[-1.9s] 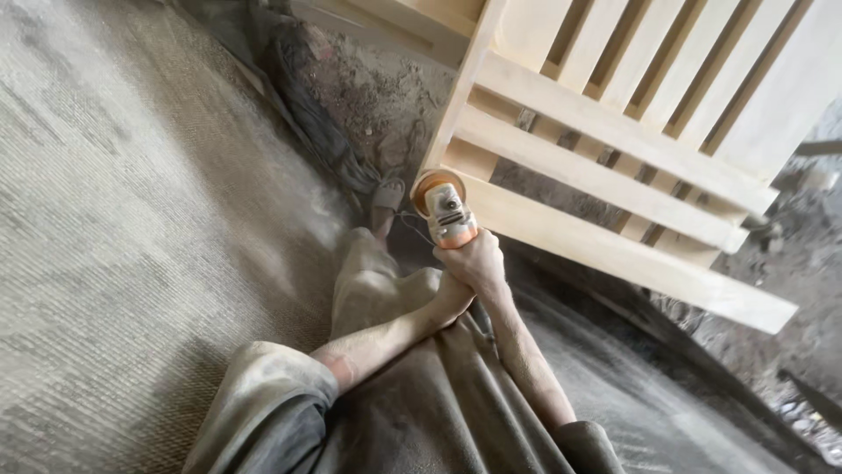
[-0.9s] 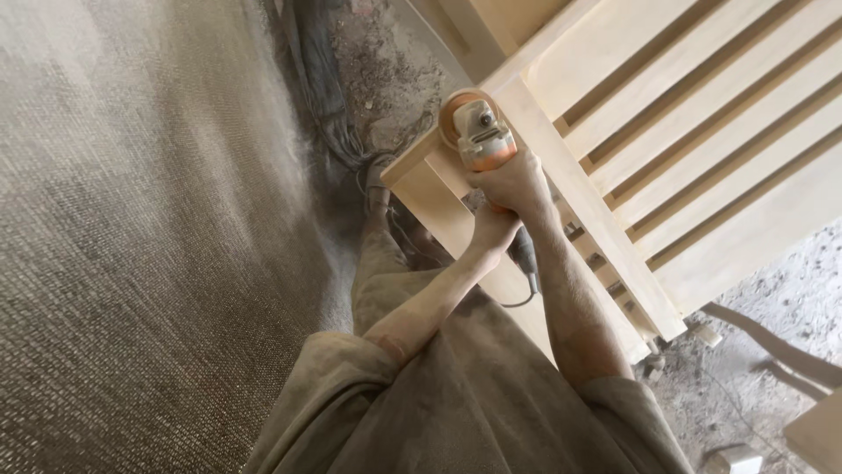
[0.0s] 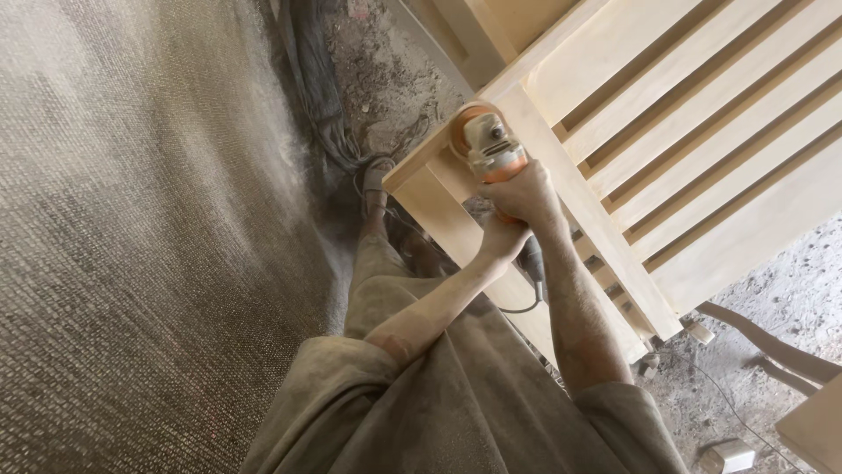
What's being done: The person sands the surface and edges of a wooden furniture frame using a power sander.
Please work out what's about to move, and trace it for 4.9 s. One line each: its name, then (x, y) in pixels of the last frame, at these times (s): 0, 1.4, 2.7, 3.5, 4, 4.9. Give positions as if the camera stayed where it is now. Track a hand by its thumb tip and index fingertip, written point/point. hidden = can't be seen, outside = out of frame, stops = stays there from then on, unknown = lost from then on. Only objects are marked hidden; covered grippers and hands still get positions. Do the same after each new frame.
orange and black corded power sander: (503, 171) (491, 228) (484, 219) (476, 191) (427, 213) (511, 148)
left hand: (538, 218)/(533, 210) (482, 279)/(475, 270) (476, 277)/(469, 263) (502, 245)/(498, 238) (475, 262)/(470, 253) (537, 200)/(534, 194)
right hand: (481, 191)/(501, 179) (473, 220)/(479, 222) (462, 208)/(476, 210) (459, 202)/(480, 200) (424, 218)/(443, 213) (495, 165)/(515, 163)

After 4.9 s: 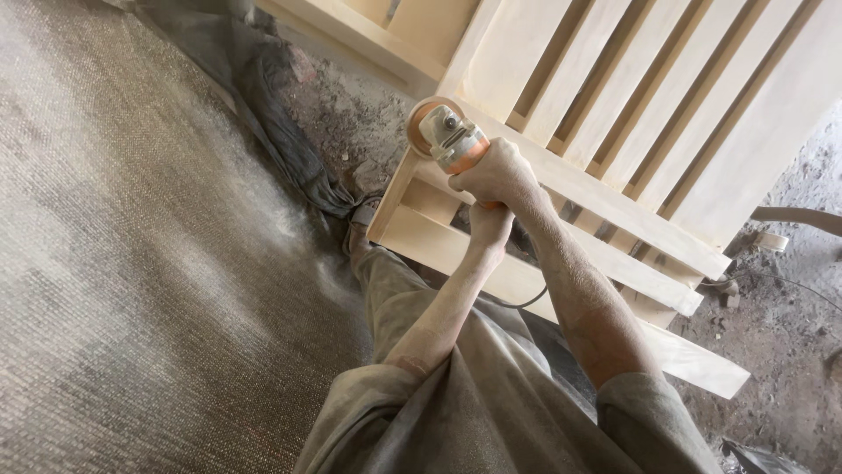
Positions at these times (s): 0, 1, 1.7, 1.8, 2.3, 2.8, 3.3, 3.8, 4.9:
orange and black corded power sander: (470, 158) (476, 156) (638, 255) (664, 276) (672, 327) (676, 429) outside outside outside
left hand: (516, 195)/(513, 190) (495, 213)/(488, 216) (639, 303)/(624, 295) (668, 324)/(655, 310) (635, 371)/(629, 347) (591, 449)/(577, 434) (644, 420)/(626, 394) (636, 357)/(622, 321) (682, 332)/(638, 328)
right hand: (456, 184)/(477, 172) (461, 163)/(479, 165) (633, 258)/(635, 258) (656, 274)/(662, 271) (680, 324)/(672, 319) (688, 424)/(690, 407) outside/(740, 463) outside outside

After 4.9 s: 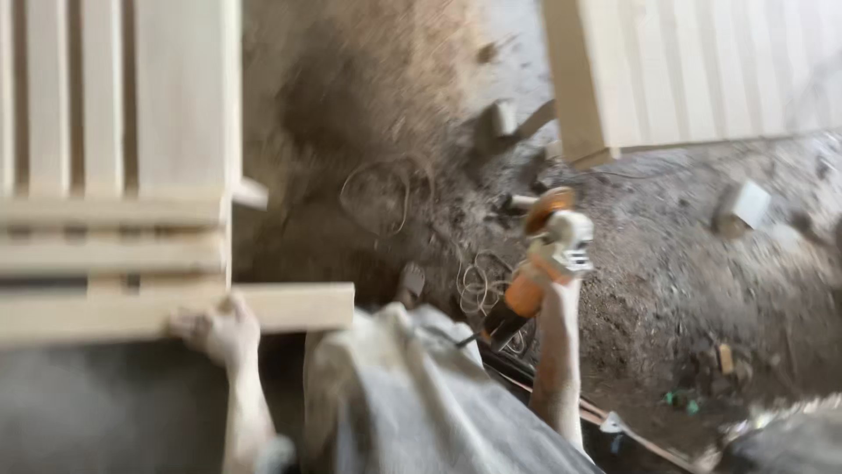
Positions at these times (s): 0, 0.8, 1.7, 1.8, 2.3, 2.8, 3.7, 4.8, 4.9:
orange and black corded power sander: (534, 276) (462, 137) (272, 126) (267, 132) (247, 117) (250, 66) outside outside outside
left hand: (235, 281)/(174, 299) (218, 276)/(171, 305) (287, 132)/(286, 150) (280, 139)/(279, 157) (260, 123)/(259, 141) (265, 71)/(265, 92) outside outside outside
right hand: (530, 267)/(542, 242) (455, 133)/(450, 117) (267, 111)/(261, 117) (262, 118)/(258, 123) (244, 105)/(241, 108) (245, 54)/(241, 59) outside outside outside

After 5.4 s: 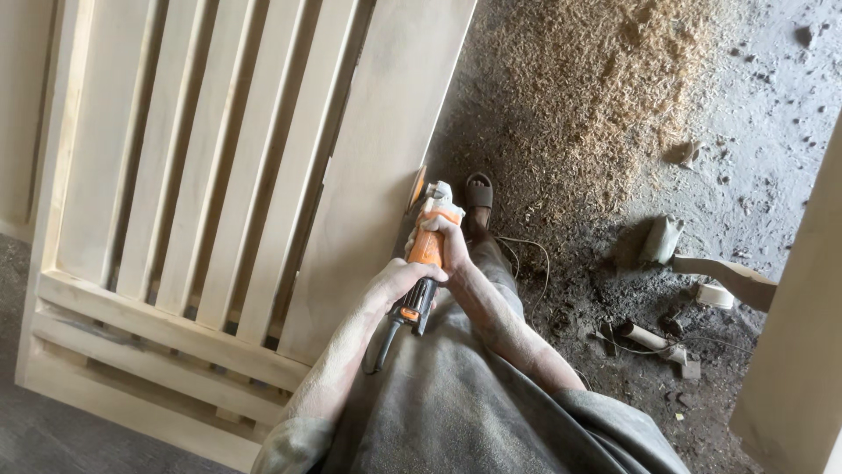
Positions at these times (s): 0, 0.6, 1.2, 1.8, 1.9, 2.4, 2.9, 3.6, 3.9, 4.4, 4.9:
orange and black corded power sander: (426, 245) (467, 141) (475, 109) (435, 233) (428, 256) (410, 301) (409, 301) (389, 369) (455, 382) (544, 426) outside
left hand: (442, 275)/(434, 285) (486, 163)/(475, 180) (503, 123)/(494, 139) (448, 261)/(440, 273) (442, 282)/(436, 291) (421, 334)/(416, 342) (419, 337)/(418, 342) (402, 405)/(398, 405) (370, 459)/(413, 461) outside outside
right hand: (427, 227)/(420, 218) (466, 123)/(457, 117) (468, 96)/(462, 86) (436, 212)/(427, 208) (429, 232)/(421, 228) (409, 276)/(403, 268) (413, 280)/(404, 273) (390, 346)/(384, 331) (451, 366)/(441, 336) (544, 412)/(533, 392) outside/(443, 447)

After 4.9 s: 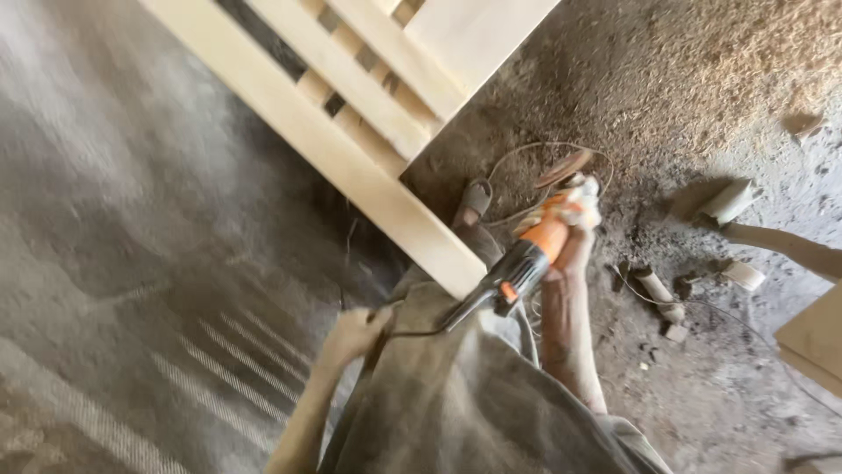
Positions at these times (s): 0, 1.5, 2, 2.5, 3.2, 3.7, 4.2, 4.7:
orange and black corded power sander: (546, 237) (416, 208) (421, 204) (428, 200) (432, 193) (453, 171) (453, 172) (474, 150)
left hand: (391, 306)/(379, 315) (418, 236)/(415, 247) (425, 230)/(424, 239) (431, 226)/(427, 235) (435, 220)/(431, 230) (457, 199)/(452, 208) (457, 198)/(451, 208) (477, 179)/(472, 190)
right hand: (563, 215)/(553, 193) (428, 190)/(415, 186) (432, 184)/(422, 178) (439, 179)/(428, 174) (440, 172)/(432, 167) (464, 151)/(453, 146) (460, 153)/(449, 148) (483, 130)/(470, 126)

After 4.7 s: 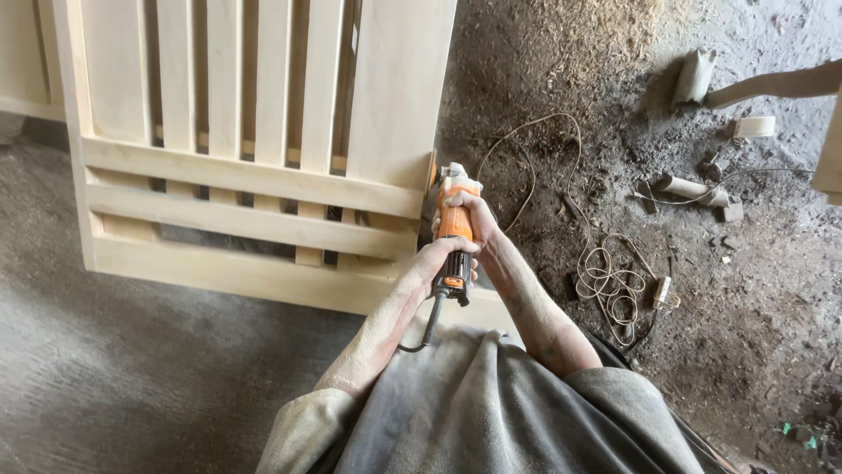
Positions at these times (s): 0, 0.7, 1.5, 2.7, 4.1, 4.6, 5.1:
orange and black corded power sander: (455, 222) (466, 149) (461, 189) (448, 274) (447, 293) (453, 288) (532, 265)
left hand: (473, 247)/(474, 254) (483, 170)/(482, 179) (478, 215)/(478, 221) (465, 301)/(466, 305) (467, 311)/(469, 318) (474, 304)/(477, 313) (548, 290)/(552, 302)
right hand: (451, 203)/(439, 202) (461, 129)/(450, 127) (456, 170)/(443, 170) (445, 254)/(436, 253) (441, 271)/(431, 274) (444, 267)/(435, 271) (526, 255)/(515, 251)

